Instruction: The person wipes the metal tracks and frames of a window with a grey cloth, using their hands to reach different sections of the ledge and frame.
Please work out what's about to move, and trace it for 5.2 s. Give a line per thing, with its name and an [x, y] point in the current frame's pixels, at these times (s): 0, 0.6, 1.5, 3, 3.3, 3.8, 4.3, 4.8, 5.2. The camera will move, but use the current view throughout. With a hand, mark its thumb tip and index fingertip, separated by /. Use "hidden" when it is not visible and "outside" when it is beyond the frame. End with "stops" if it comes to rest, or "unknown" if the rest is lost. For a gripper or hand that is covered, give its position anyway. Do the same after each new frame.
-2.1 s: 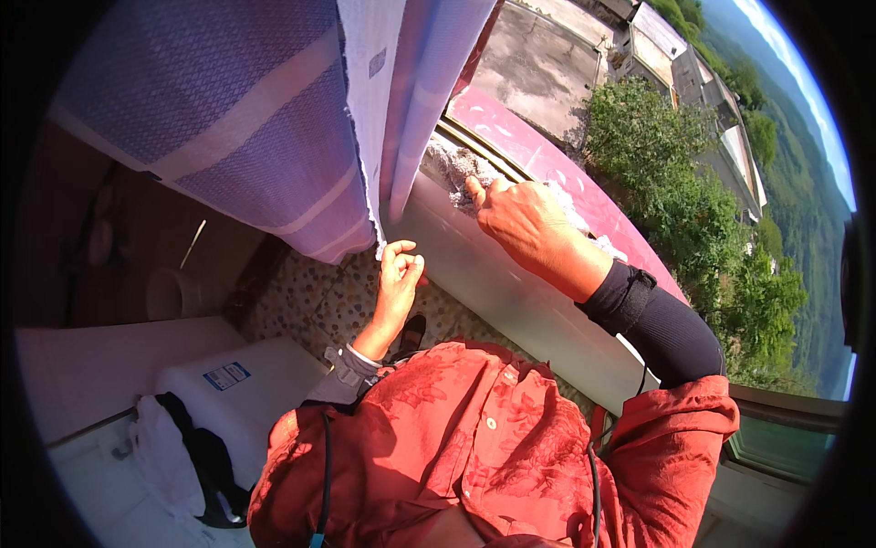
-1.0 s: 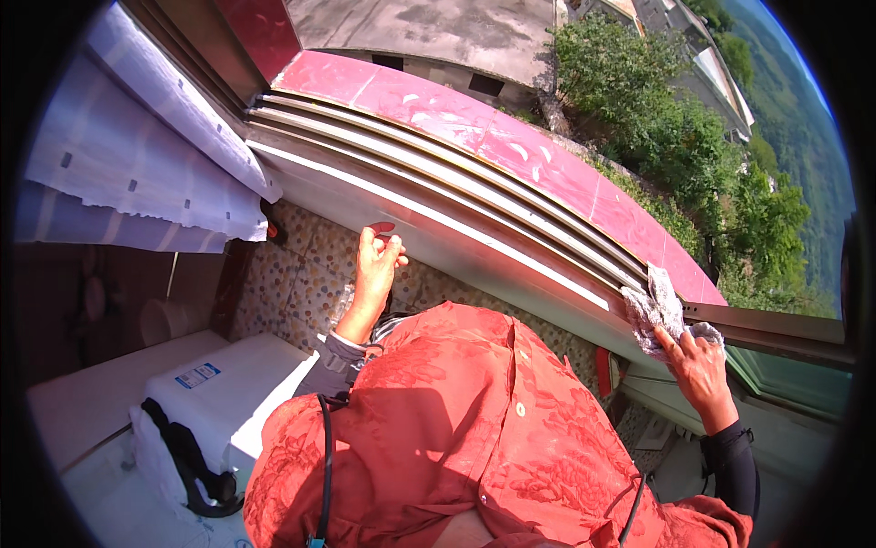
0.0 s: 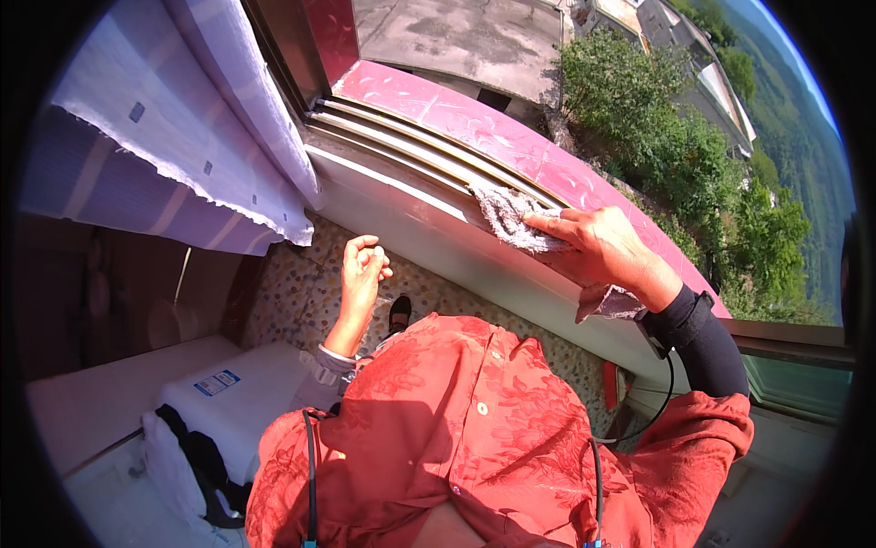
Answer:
grey cloth: [523, 222] [479, 188] [694, 335] [645, 274] [628, 359] [613, 410] [610, 419] [609, 441] [599, 433]
thin black cleaning tool: hidden hidden hidden hidden hidden [587, 450] [579, 463] [575, 430] [558, 422]
left hand: [378, 248]/[375, 239] [340, 278]/[334, 270] [475, 262]/[470, 254] [637, 282]/[642, 253] [634, 343]/[638, 340] [653, 379]/[649, 374] [657, 377]/[657, 375] [644, 431]/[642, 420] [645, 426]/[630, 411]
right hand: [564, 250]/[533, 216] [526, 200]/[484, 177] [711, 361]/[699, 338] [632, 309]/[648, 281] [601, 393]/[625, 364] [579, 467]/[611, 445] [568, 481]/[588, 464] [559, 459]/[573, 444] [547, 436]/[550, 418]

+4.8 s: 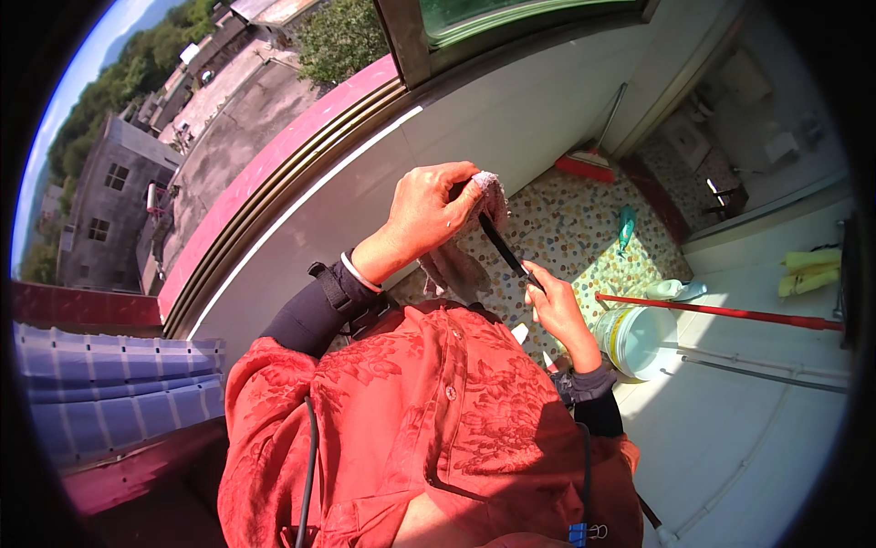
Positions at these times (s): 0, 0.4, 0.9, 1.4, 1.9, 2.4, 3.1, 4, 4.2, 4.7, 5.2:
grey cloth: [472, 233] [468, 239] [514, 198] [445, 235] [432, 240] [460, 221] [434, 271] [372, 223] [314, 249] [209, 260] [281, 174]
thin black cleaning tool: [506, 253] [492, 268] [531, 246] [505, 238] [470, 257] hidden hidden hidden hidden hidden hidden
left hand: [479, 180]/[472, 178] [481, 176]/[469, 188] [491, 251]/[486, 240] [446, 176]/[455, 187] [433, 188]/[445, 205] [489, 275]/[489, 257] [409, 196]/[415, 226] [332, 252]/[394, 218] [306, 274]/[340, 239] [220, 283]/[227, 267] [260, 197]/[268, 170]
right hand: [533, 287]/[528, 262] [495, 289]/[488, 273] [522, 252]/[520, 230] [514, 278]/[503, 262] [481, 286]/[471, 275] [485, 282]/[480, 279] [484, 302]/[490, 309] [396, 289]/[382, 257] [347, 305]/[326, 273] [287, 305]/[282, 305] [374, 254]/[369, 256]

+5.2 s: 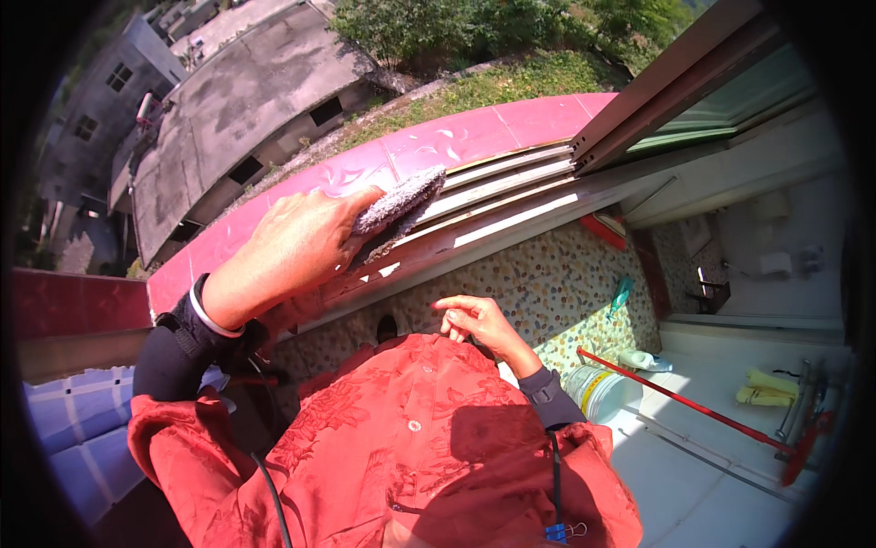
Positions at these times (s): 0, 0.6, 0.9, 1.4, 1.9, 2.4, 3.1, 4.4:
grey cloth: [397, 210] [520, 174] [520, 170] [510, 174] [472, 194] [533, 179] [465, 219] [463, 218]
left hand: [358, 233]/[374, 193] [511, 175]/[507, 164] [501, 164]/[505, 158] [489, 177]/[492, 164] [443, 198]/[441, 183] [497, 190]/[488, 185] [509, 191]/[496, 185] [507, 184]/[497, 175]
right hand: [449, 312]/[436, 307] [541, 292]/[528, 286] [548, 285]/[536, 280] [544, 289]/[532, 283] [548, 286]/[540, 275] [644, 178]/[652, 151] [652, 70]/[644, 49] [642, 63]/[638, 59]

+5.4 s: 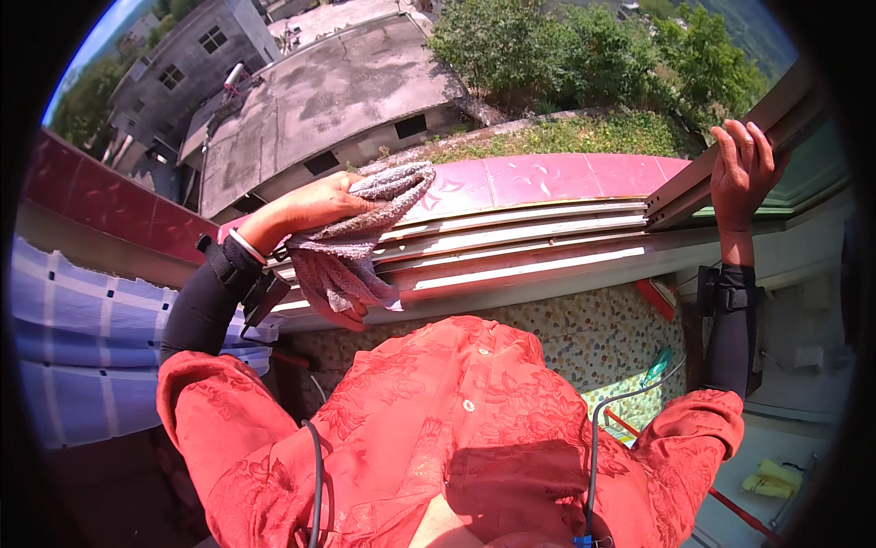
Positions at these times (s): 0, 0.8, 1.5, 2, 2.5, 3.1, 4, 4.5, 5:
grey cloth: [356, 233] [486, 210] [458, 216] [448, 217] [556, 224] [621, 225] [573, 262] [556, 262] [488, 244]
left hand: [382, 213]/[390, 212] [453, 227]/[463, 200] [426, 245]/[433, 214] [420, 250]/[427, 214] [527, 232]/[533, 215] [590, 228]/[583, 221] [609, 228]/[600, 222] [567, 245]/[561, 217] [454, 263]/[444, 255]
right hand: [725, 138]/[714, 130] [724, 138]/[716, 131] [561, 249]/[556, 245] [589, 247]/[591, 241] [607, 339]/[604, 326] [605, 366]/[604, 358] [599, 358]/[596, 350] [590, 359]/[589, 352] [575, 356]/[573, 348]

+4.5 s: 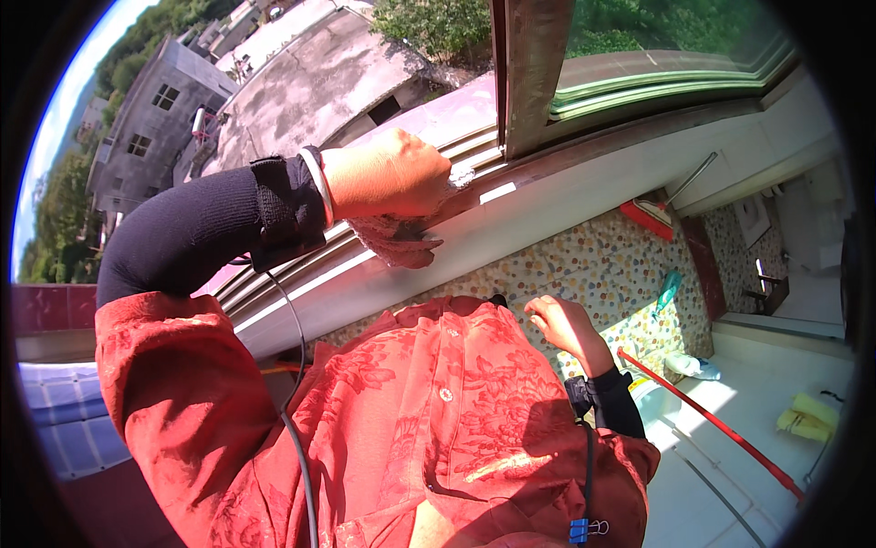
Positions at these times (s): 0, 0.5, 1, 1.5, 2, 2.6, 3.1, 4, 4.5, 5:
grey cloth: [408, 236] [344, 239] [252, 306] [251, 322] [323, 293] [350, 307] [232, 337] [224, 328] [266, 297] [357, 227]
left hand: [416, 214]/[401, 187] [317, 268]/[308, 263] [240, 329]/[235, 326] [252, 326]/[258, 312] [304, 303]/[347, 269] [346, 317]/[359, 303] [233, 355]/[229, 342] [206, 336]/[209, 330] [241, 302]/[245, 296] [331, 230]/[340, 219]
right hand: [534, 317]/[532, 309] [514, 317]/[511, 308] [471, 311]/[465, 304] [451, 309]/[446, 302] [364, 281]/[361, 254] [468, 283]/[454, 261] [447, 229]/[419, 219] [410, 173]/[406, 145] [413, 179]/[418, 146] [551, 221]/[572, 197]

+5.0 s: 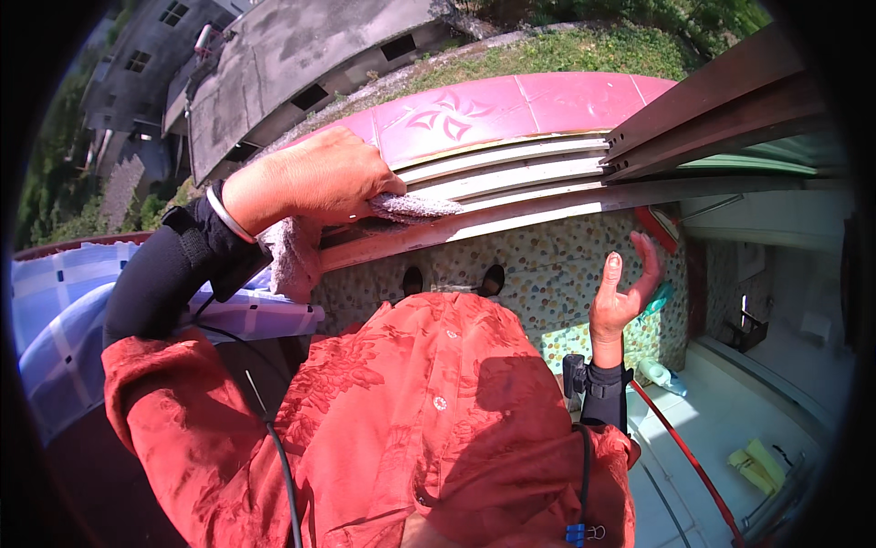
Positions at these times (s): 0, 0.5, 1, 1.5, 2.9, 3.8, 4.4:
grey cloth: [404, 208] [535, 170] [525, 205] [553, 274] [559, 272] [506, 153] [503, 150]
left hand: [370, 207]/[383, 194] [528, 174]/[528, 155] [517, 227]/[520, 205] [548, 289]/[555, 269] [554, 295]/[563, 271] [484, 159]/[473, 134] [573, 157]/[565, 148]
right hand: [613, 252]/[641, 236] [638, 282]/[661, 267] [628, 274]/[651, 253] [615, 267]/[642, 249] [604, 273]/[609, 250] [585, 273]/[592, 243] [569, 303]/[580, 277]

